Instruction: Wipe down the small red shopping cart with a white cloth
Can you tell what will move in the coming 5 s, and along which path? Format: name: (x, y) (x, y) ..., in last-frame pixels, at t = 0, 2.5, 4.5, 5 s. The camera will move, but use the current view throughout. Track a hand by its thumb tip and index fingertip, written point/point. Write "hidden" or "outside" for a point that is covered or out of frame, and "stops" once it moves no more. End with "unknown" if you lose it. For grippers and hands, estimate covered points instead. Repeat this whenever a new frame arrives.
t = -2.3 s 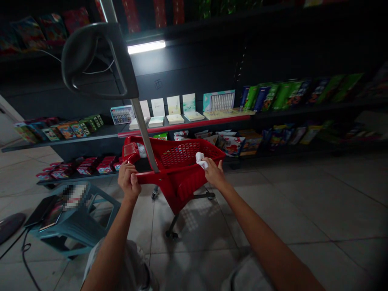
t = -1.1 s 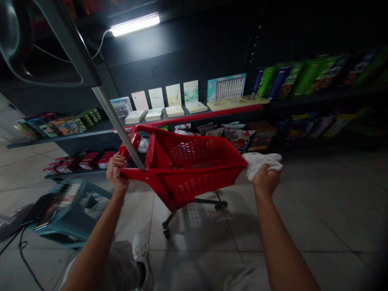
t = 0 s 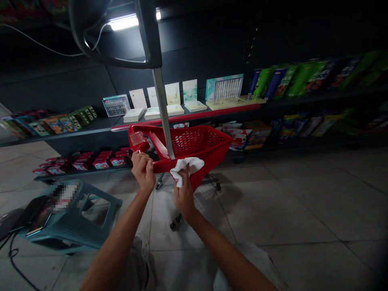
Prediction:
small red shopping cart: (185, 155) (184, 161) (179, 166) (175, 163)
white cloth: (186, 168) (171, 200) (233, 174) (199, 186)
left hand: (150, 160)/(153, 166) (137, 162)/(140, 167) (115, 164)/(113, 155) (150, 169)/(149, 166)
right hand: (176, 181)/(172, 172) (175, 196)/(175, 192) (232, 169)/(233, 168) unknown

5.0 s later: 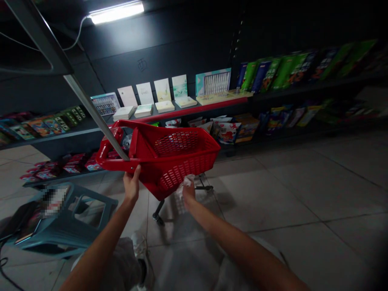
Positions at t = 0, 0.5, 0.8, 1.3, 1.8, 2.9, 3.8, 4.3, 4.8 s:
small red shopping cart: (165, 160) (166, 158) (166, 158) (166, 159) (166, 159) (152, 164) (143, 165) (140, 168) (146, 168)
white cloth: (190, 181) (155, 196) (153, 195) (179, 193) hidden (195, 165) (174, 182) (172, 160) (165, 196)
left hand: (139, 167)/(139, 164) (143, 168)/(143, 168) (143, 168)/(143, 168) (143, 170)/(142, 171) (143, 170)/(142, 171) (111, 170)/(100, 168) (160, 184)/(161, 188) (156, 185)/(154, 194) (151, 189)/(150, 197)

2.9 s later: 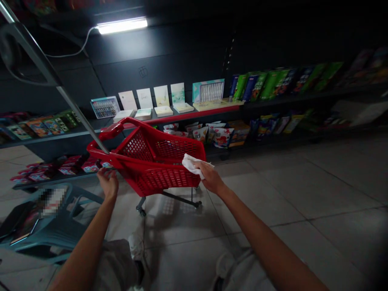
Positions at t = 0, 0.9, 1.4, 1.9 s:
small red shopping cart: (153, 163) (146, 163) (143, 166) (148, 166)
white cloth: (193, 164) (174, 180) (172, 160) (166, 193)
left hand: (114, 168)/(104, 166) (161, 181)/(162, 185) (158, 182)/(156, 191) (154, 186)/(152, 193)
right hand: (197, 172)/(192, 168) (180, 182)/(176, 180) (182, 168)/(175, 163) (165, 192)/(167, 193)

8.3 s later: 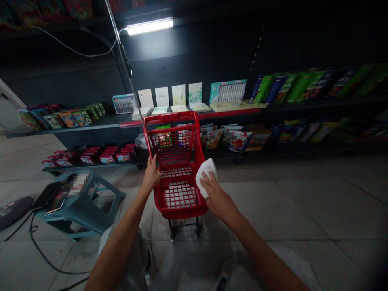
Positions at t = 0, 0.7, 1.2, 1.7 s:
small red shopping cart: (178, 170) (181, 174) (191, 178) (201, 179)
white cloth: (206, 174) (205, 131) (179, 129) (210, 127)
left hand: (160, 169)/(157, 155) (163, 173)/(162, 162) (174, 178)/(172, 164) (178, 172)/(168, 157)
right hand: (212, 198)/(197, 180) (198, 139)/(205, 120) (168, 139)/(165, 132) (207, 138)/(203, 127)

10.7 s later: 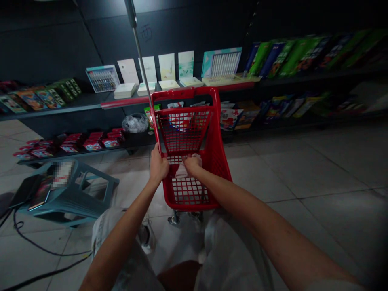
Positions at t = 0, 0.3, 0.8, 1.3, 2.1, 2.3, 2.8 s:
small red shopping cart: hidden hidden (183, 153) (180, 152) (170, 148) (170, 148) (163, 149)

